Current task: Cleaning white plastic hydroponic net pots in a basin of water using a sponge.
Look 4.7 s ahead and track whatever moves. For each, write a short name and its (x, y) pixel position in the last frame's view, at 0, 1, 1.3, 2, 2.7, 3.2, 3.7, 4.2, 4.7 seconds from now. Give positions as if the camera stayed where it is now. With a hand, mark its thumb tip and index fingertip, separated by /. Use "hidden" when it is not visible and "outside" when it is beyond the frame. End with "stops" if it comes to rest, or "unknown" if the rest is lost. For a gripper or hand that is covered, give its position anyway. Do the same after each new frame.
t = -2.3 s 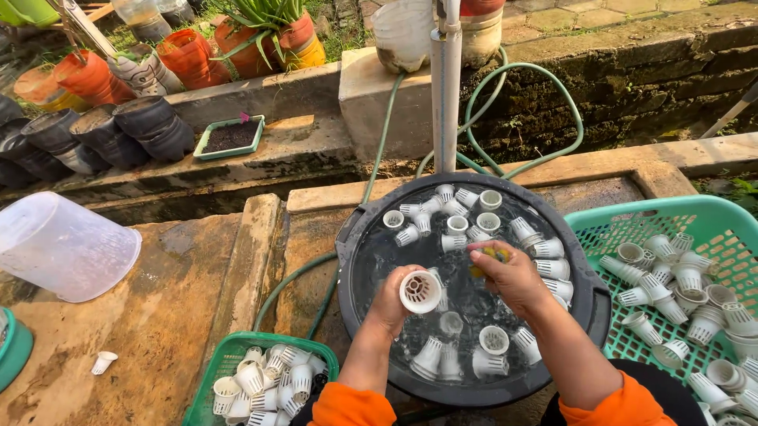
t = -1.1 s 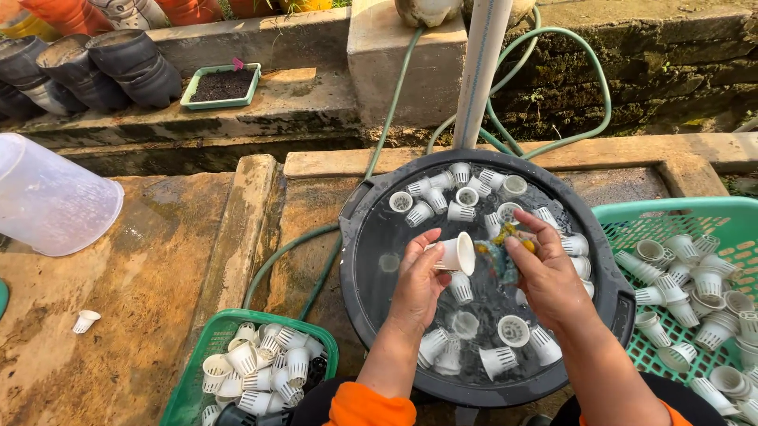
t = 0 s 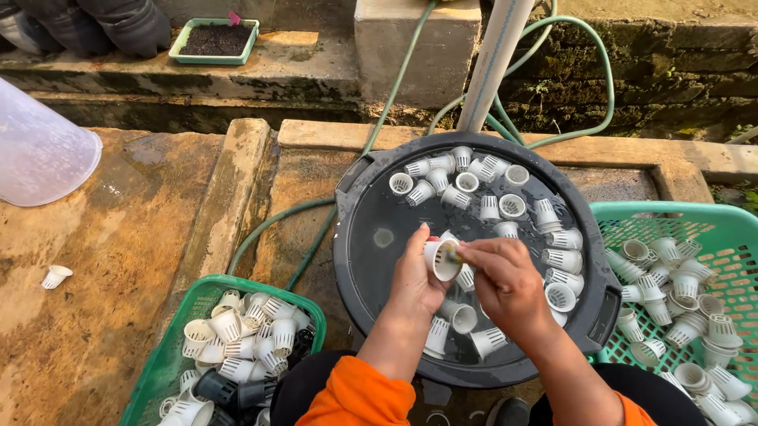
white plastic net pot: (442, 259) (435, 252) (416, 260) (425, 256) (438, 267) (418, 251) hidden hidden hidden
white plastic net pot: (458, 316) (458, 316) (458, 316) (458, 316) (458, 316) (458, 316) (458, 316) (472, 293) (486, 271)
yellow and green sponge: (455, 253) (476, 236) (480, 248) hidden hidden (479, 266) (485, 272) (494, 279) (506, 288)
left hand: (422, 227)/(435, 238) (410, 224)/(433, 236) (401, 229)/(410, 241) (413, 249)/(416, 245) (426, 251)/(429, 240) (419, 241)/(413, 228) (275, 287)/(262, 270) (417, 274)/(397, 243) (488, 292)/(467, 247)
right hand: (477, 270)/(460, 252) (497, 263)/(483, 241) (481, 268)/(475, 255) (478, 264)/(469, 248) (474, 295)/(463, 278) (477, 273)/(472, 260) (458, 267)/(471, 281) (460, 345)/(462, 331) (502, 255)/(489, 232)

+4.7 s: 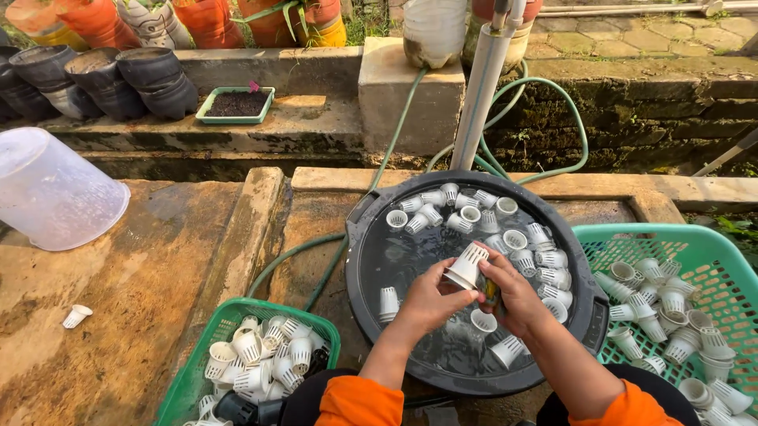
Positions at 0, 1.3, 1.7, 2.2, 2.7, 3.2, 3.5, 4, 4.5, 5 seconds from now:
white plastic net pot: (467, 266) (480, 272) (471, 269) (474, 273) (463, 267) (459, 264) (454, 258) (468, 264) (461, 257) (442, 248)
yellow and green sponge: (489, 292) (506, 251) (490, 270) (497, 258) (480, 273) (472, 268) (508, 254) (474, 269) (492, 261) (465, 266)
left hand: (473, 294)/(454, 260) (487, 290)/(472, 261) (480, 284)/(462, 260) (481, 283)/(465, 263) (448, 259)/(456, 257) (447, 259)/(450, 257) (434, 250)/(448, 258) (456, 259)/(463, 255) (447, 257)/(462, 254) (429, 246)/(443, 246)
right hand: (483, 262)/(472, 245) (501, 257)/(500, 249) (483, 272)/(480, 264) (492, 260)/(492, 254) (474, 273)/(475, 263) (471, 271)/(471, 264) (510, 253)/(507, 245) (479, 272)/(478, 262) (505, 263)/(506, 241) (516, 262)/(504, 267)

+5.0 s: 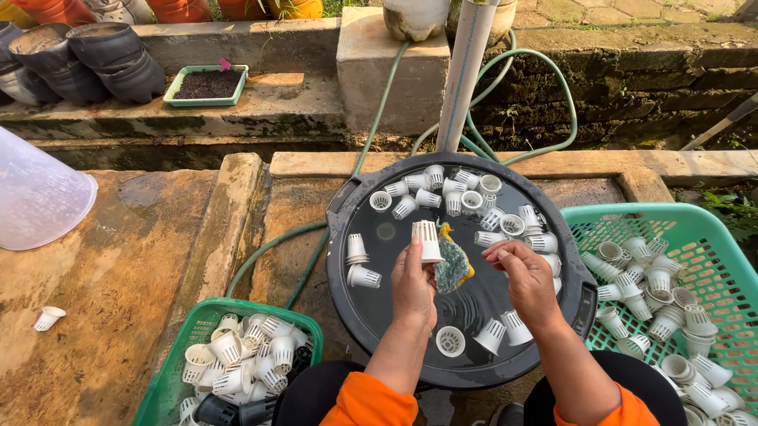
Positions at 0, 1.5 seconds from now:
white plastic net pot: (426, 241) (446, 259)
left hand: (413, 240)/(428, 238) (425, 249)/(440, 255)
right hand: (505, 254)/(492, 260) (455, 262)/(455, 255)

